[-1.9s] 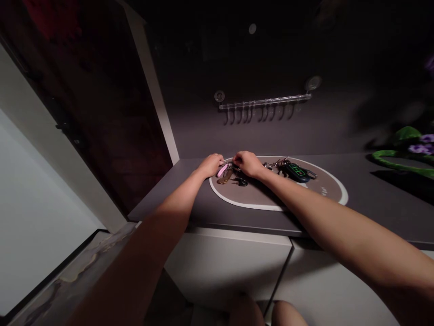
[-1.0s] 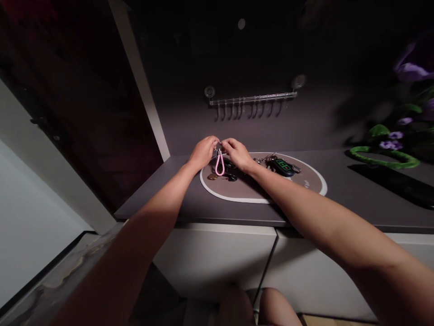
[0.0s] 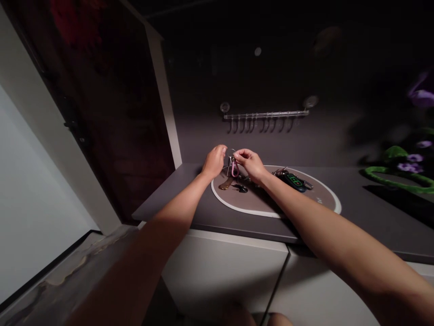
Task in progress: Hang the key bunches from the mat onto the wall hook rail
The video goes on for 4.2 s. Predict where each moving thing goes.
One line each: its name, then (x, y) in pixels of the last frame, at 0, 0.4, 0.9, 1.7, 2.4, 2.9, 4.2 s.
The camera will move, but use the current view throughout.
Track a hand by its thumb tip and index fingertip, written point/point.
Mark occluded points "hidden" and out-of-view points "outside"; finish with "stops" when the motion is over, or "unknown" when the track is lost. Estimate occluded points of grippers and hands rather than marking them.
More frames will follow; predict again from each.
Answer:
key bunch with pink loop strap: (233, 166) (235, 150) (231, 138) (230, 142) (235, 143) stops
left hand: (224, 149)/(227, 150) (225, 152)/(224, 158) (225, 154)/(224, 160) (225, 154)/(224, 159) (229, 156)/(228, 161) (232, 168)/(234, 168) (235, 166)/(238, 168)
right hand: (233, 154)/(236, 156) (238, 138)/(240, 141) (236, 127)/(236, 127) (233, 132)/(233, 132) (238, 142)/(239, 139) (243, 169)/(241, 169) (240, 170)/(239, 171)

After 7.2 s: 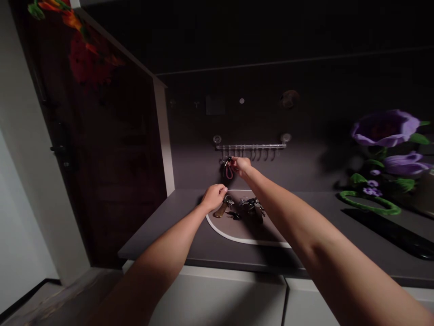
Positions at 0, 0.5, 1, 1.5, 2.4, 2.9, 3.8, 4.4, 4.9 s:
key bunch with tan leather strap: (222, 210) (222, 210) (222, 210) (222, 210) (222, 210) (222, 209) (225, 202) stops
left hand: (226, 189)/(227, 194) (225, 189)/(226, 194) (225, 189)/(226, 194) (224, 194)/(226, 194) (226, 198)/(226, 199) (227, 195)/(227, 196) (225, 184)/(224, 184) stops
right hand: (232, 158)/(232, 158) (232, 162)/(230, 161) (235, 165)/(235, 165) (234, 188)/(234, 188) (234, 201)/(232, 201) (233, 201)/(231, 201) (229, 187)/(228, 187) (229, 185)/(228, 186) (232, 183)/(230, 184)

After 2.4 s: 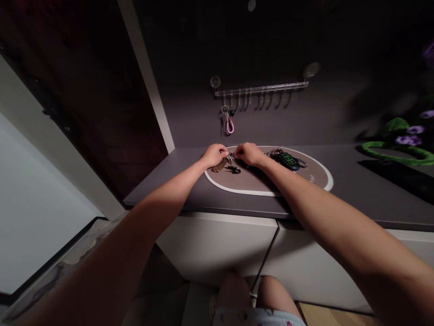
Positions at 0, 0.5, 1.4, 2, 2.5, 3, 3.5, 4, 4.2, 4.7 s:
key bunch with tan leather strap: (221, 165) (221, 164) (224, 155) (225, 155) (226, 154) (232, 141) (237, 127) (235, 118) stops
left hand: (228, 154)/(228, 155) (228, 151)/(228, 152) (226, 138)/(225, 138) (226, 137)/(225, 137) (227, 135)/(226, 135) (228, 135)/(227, 137) (236, 145)/(236, 148) (236, 150)/(237, 155) stops
right hand: (237, 157)/(234, 156) (236, 157)/(234, 157) (229, 141)/(229, 141) (230, 138)/(229, 139) (232, 135)/(232, 137) (238, 123)/(240, 126) (242, 108)/(245, 113) (244, 107)/(242, 104) (243, 106)/(242, 103) (242, 109)/(241, 107)

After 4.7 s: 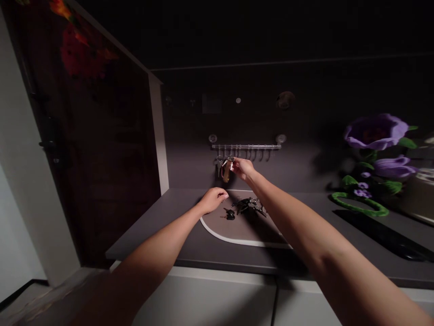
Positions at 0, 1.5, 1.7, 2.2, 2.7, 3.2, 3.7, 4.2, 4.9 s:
black and silver keys on a ring: (230, 214) (230, 214) (230, 214) (230, 217) (230, 212) (229, 201) (229, 201) (232, 200) (241, 174)
left hand: (228, 195)/(229, 199) (228, 199)/(229, 199) (230, 205)/(231, 203) (229, 213)/(233, 212) (231, 206)/(230, 206) (228, 192)/(226, 192) (228, 192)/(227, 191) (230, 192)/(229, 191) (230, 191)/(229, 194)
right hand: (233, 160)/(232, 159) (236, 174)/(236, 171) (237, 185)/(235, 184) (236, 200)/(234, 199) (236, 201)/(233, 200) (233, 197)/(231, 194) (230, 195)/(230, 194) (232, 193)/(232, 194) (241, 168)/(243, 171)

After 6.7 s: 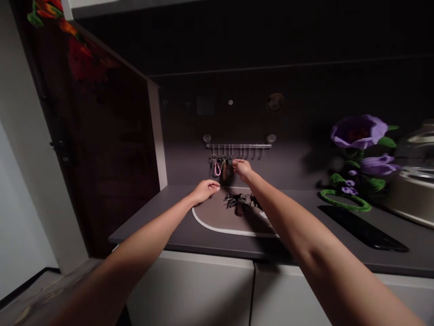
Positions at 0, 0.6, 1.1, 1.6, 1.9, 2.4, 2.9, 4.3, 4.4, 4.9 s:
small dark metal key bunch: (228, 201) (228, 201) (228, 201) (229, 201) (229, 199) (230, 194) (232, 192) (233, 161) stops
left hand: (222, 190)/(220, 187) (227, 189)/(229, 187) (228, 194)/(231, 194) (228, 195)/(228, 195) (229, 192)/(230, 194) (231, 185)/(229, 185) (231, 184)/(229, 184) (233, 188)/(234, 193) stops
right hand: (232, 162)/(233, 161) (236, 184)/(234, 182) (235, 194)/(233, 193) (235, 195)/(233, 195) (233, 195)/(231, 195) (233, 189)/(232, 188) (233, 187)/(233, 188) (235, 155)/(235, 154) (234, 154)/(235, 154) (235, 158)/(235, 158)

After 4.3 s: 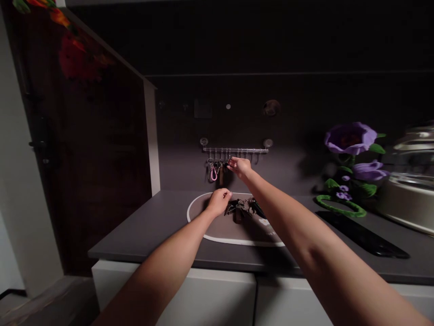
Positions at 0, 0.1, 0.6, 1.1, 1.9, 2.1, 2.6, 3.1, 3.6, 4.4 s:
large bunch of silver and black keys: (232, 207) (232, 207) (232, 207) (232, 207) (232, 207) (232, 207) (232, 207) (226, 207) (224, 204) (228, 198)
left hand: (231, 193)/(232, 198) (231, 193)/(232, 198) (229, 192)/(230, 197) (228, 192)/(229, 196) (231, 199)/(232, 200) (233, 203)/(232, 203) (228, 206)/(228, 208) (224, 201)/(224, 203) (223, 193)/(223, 194) (222, 186)/(222, 187)
right hand: (232, 159)/(232, 158) (232, 158)/(232, 158) (232, 163)/(232, 162) (231, 165)/(232, 164) (236, 181)/(236, 180) (238, 192)/(236, 191) (238, 201)/(234, 199) (238, 201)/(234, 199) (237, 201)/(233, 199) (232, 197)/(231, 194)

